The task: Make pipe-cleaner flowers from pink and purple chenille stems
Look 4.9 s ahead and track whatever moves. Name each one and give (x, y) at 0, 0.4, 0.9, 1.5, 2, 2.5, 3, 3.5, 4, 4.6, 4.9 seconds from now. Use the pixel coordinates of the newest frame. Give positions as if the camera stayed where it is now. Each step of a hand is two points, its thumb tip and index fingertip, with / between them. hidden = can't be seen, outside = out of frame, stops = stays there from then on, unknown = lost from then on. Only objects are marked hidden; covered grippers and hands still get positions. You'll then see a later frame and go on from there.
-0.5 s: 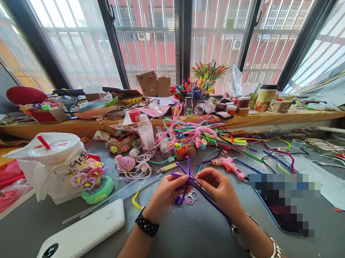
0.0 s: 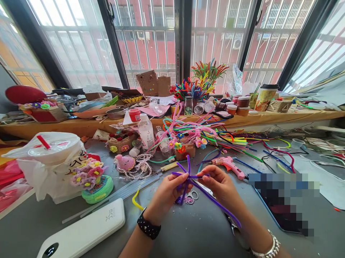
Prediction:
purple pipe-cleaner flower frame: (190, 178) (195, 184) (194, 178) (194, 179) (193, 180) (194, 179) (194, 180) (193, 180) (194, 181) (197, 183) (193, 180)
left hand: (189, 175)/(189, 178) (195, 179)/(197, 183) (192, 177)/(194, 178) (193, 176)/(194, 180) (192, 175)/(194, 181) (193, 176)/(193, 181) (195, 178)/(194, 181) (192, 177)/(191, 183) (194, 177)/(192, 183) (196, 184)/(197, 187) (192, 179)/(191, 183)
right hand: (203, 178)/(204, 174) (203, 180)/(204, 175) (201, 177)/(196, 172) (200, 180)/(194, 177) (199, 185)/(190, 179) (197, 180)/(196, 182) (198, 180)/(195, 183) (200, 183)/(194, 178) (200, 184)/(196, 182) (201, 183)/(208, 189) (203, 181)/(201, 181)

